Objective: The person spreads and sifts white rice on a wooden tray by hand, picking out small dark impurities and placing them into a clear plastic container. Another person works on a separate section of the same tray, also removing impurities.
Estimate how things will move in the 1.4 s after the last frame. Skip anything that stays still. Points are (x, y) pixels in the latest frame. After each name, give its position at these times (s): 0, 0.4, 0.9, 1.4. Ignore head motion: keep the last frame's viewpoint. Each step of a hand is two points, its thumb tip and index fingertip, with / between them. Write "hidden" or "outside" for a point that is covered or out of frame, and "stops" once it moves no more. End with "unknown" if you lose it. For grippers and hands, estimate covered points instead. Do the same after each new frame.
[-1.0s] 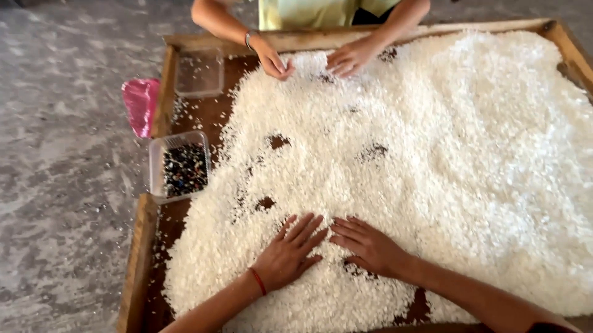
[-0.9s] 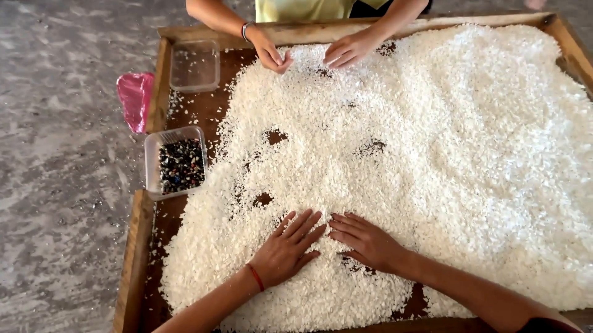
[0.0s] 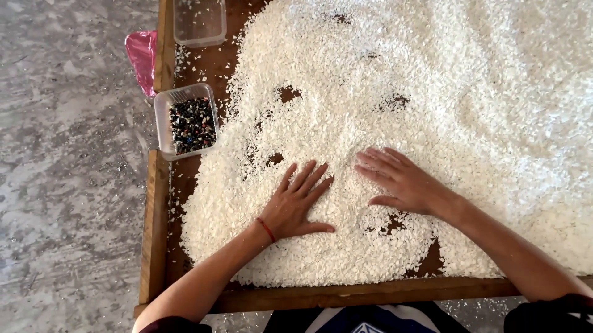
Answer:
white rice: (380, 139) (380, 142) (364, 163) (360, 177)
right hand: (365, 204)/(354, 169) (363, 210)/(352, 175) (411, 316)/(416, 281) (395, 270)/(365, 226)

